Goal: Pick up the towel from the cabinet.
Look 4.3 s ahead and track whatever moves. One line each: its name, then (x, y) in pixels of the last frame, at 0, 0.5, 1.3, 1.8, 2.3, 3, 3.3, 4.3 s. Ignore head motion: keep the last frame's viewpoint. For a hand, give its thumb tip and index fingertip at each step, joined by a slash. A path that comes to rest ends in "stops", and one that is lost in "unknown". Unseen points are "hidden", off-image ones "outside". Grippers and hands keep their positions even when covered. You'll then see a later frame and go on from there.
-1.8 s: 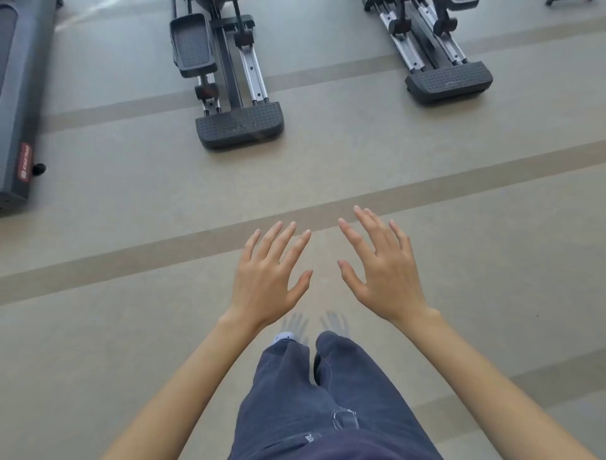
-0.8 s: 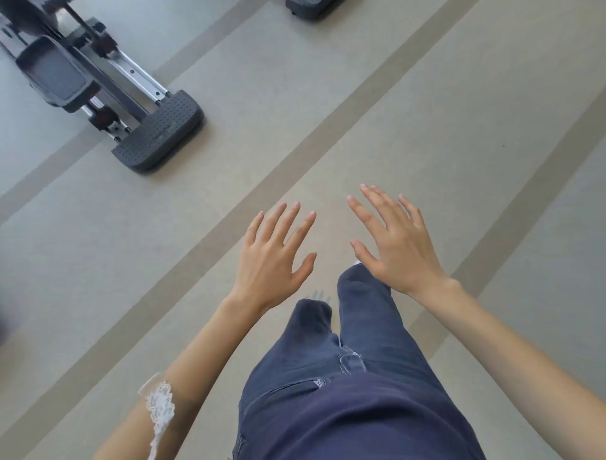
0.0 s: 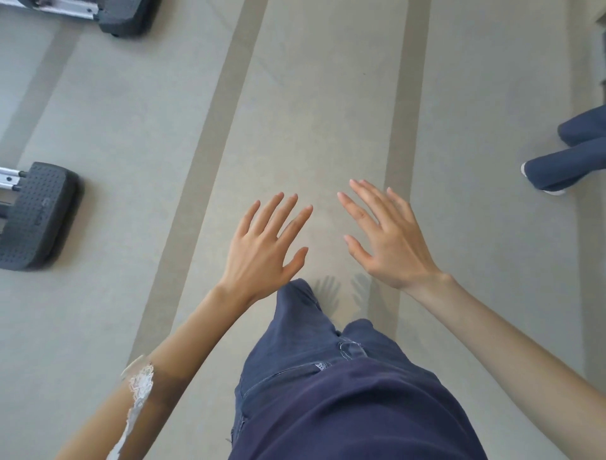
left hand: (303, 243)/(304, 206) (379, 308)/(390, 271) (473, 449)/(498, 418) outside outside outside outside outside
right hand: (348, 231)/(344, 191) (430, 313)/(433, 273) outside/(546, 438) outside outside outside outside outside

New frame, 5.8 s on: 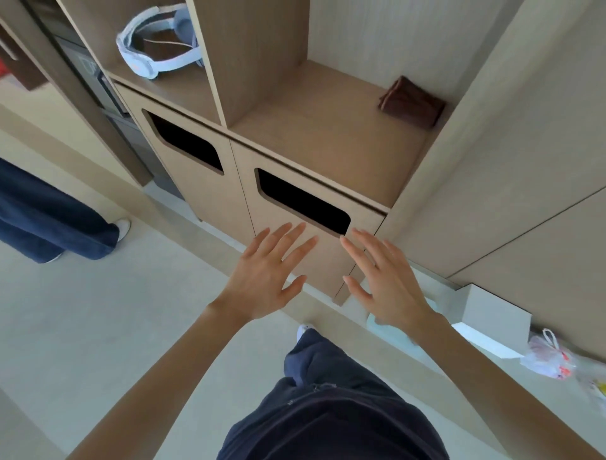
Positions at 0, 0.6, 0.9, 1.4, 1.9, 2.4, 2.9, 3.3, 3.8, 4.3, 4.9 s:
brown towel: (412, 102) (412, 102) (412, 102) (412, 102) (412, 102) (407, 102) (382, 122) (354, 149) (351, 149) (341, 144) (332, 146)
left hand: (302, 276)/(311, 239) (305, 185)/(317, 158) (294, 157)/(311, 132) (302, 150)/(319, 131) (327, 145)/(341, 132) (339, 130)/(350, 117) (322, 143)/(332, 132) (312, 154)/(325, 134) (337, 145)/(352, 129) (316, 142)/(326, 128) (292, 151)/(301, 137)
right hand: (347, 275)/(348, 239) (343, 190)/(345, 161) (332, 170)/(338, 140) (332, 154)/(346, 130) (368, 139)/(383, 119) (399, 115)/(408, 101) (374, 139)/(379, 128) (339, 175)/(347, 161) (335, 157)/(363, 143) (320, 152)/(340, 138) (314, 149)/(329, 143)

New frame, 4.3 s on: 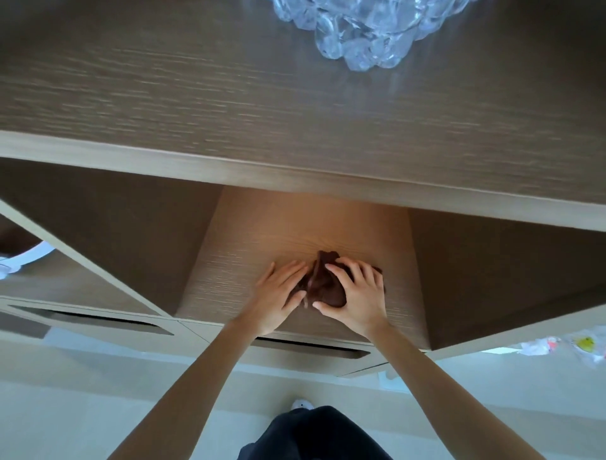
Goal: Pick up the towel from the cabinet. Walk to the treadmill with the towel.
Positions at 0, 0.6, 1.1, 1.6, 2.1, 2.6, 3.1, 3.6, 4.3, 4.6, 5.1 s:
brown towel: (336, 282) (325, 288) (397, 397) outside hidden hidden hidden hidden hidden hidden hidden
left hand: (302, 288)/(306, 262) (278, 314)/(276, 281) (309, 347)/(327, 323) outside outside unknown
right hand: (314, 303)/(327, 269) (302, 297)/(318, 282) (379, 397)/(405, 369) outside unknown

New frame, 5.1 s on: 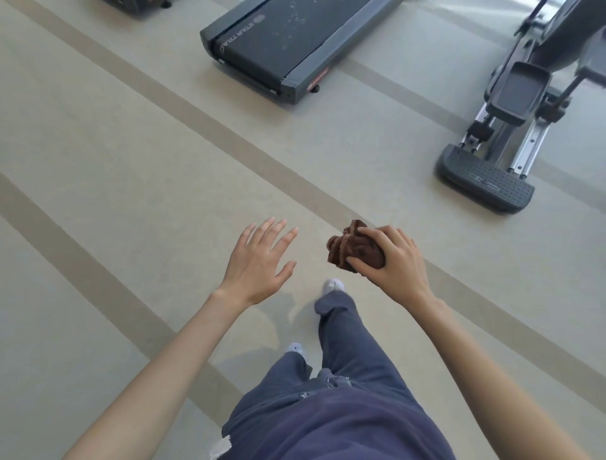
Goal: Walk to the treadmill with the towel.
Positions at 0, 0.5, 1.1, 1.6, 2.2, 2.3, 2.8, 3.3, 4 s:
brown towel: (358, 248) (382, 107) (383, 29) outside outside outside outside outside outside
left hand: (291, 259)/(290, 231) (332, 123)/(328, 106) (338, 39)/(332, 32) outside outside outside outside outside outside/(288, 2)
right hand: (351, 259)/(361, 234) (376, 115)/(383, 96) (379, 37)/(383, 22) outside outside outside outside outside outside

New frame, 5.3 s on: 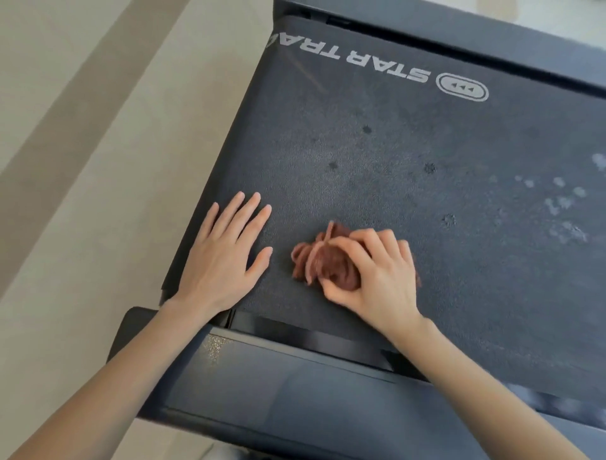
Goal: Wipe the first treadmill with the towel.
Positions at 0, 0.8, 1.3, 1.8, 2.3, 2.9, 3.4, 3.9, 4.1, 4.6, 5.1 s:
brown towel: (341, 263) (275, 239) (244, 177) (293, 160) (453, 277) (430, 190) (473, 286) (486, 317) (474, 296) (490, 338) (532, 226)
left hand: (267, 246)/(264, 208) (221, 295)/(203, 252) (199, 314)/(170, 273) (213, 315)/(181, 260) (333, 272)/(326, 226) (368, 262)/(360, 221) (415, 285)/(406, 238) (412, 285)/(406, 240) (409, 285)/(404, 240) (414, 288)/(405, 241) (446, 283)/(438, 240)
right hand: (323, 275)/(334, 244) (253, 252)/(268, 225) (219, 187)/(239, 162) (269, 163)/(293, 140) (438, 287)/(456, 258) (406, 187)/(424, 170) (451, 275)/(469, 257) (457, 319)/(480, 274) (450, 282)/(458, 254) (443, 347)/(473, 296) (512, 213)/(523, 192)

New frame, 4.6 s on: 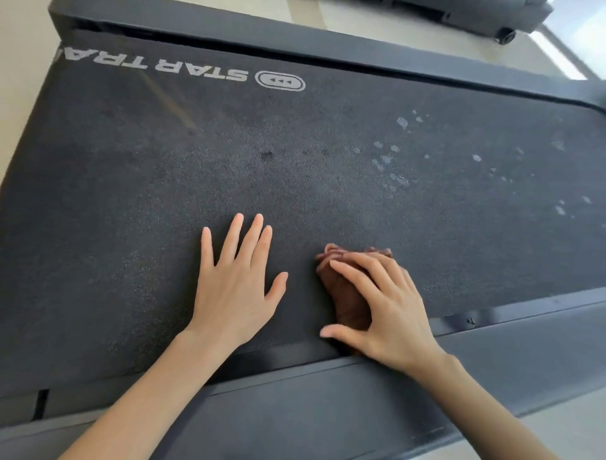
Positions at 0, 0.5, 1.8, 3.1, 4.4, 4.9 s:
brown towel: (355, 294) (368, 184) (475, 209) (493, 267) (484, 268) (498, 246)
left hand: (281, 274)/(262, 232) (309, 258)/(294, 221) (353, 263)/(338, 227) (402, 257)/(397, 225) (434, 250)/(421, 219) (453, 237)/(444, 209)
right hand: (318, 321)/(332, 261) (348, 177)/(351, 158) (461, 196)/(466, 181) (479, 255)/(484, 234) (473, 264)/(477, 243) (485, 237)/(486, 221)

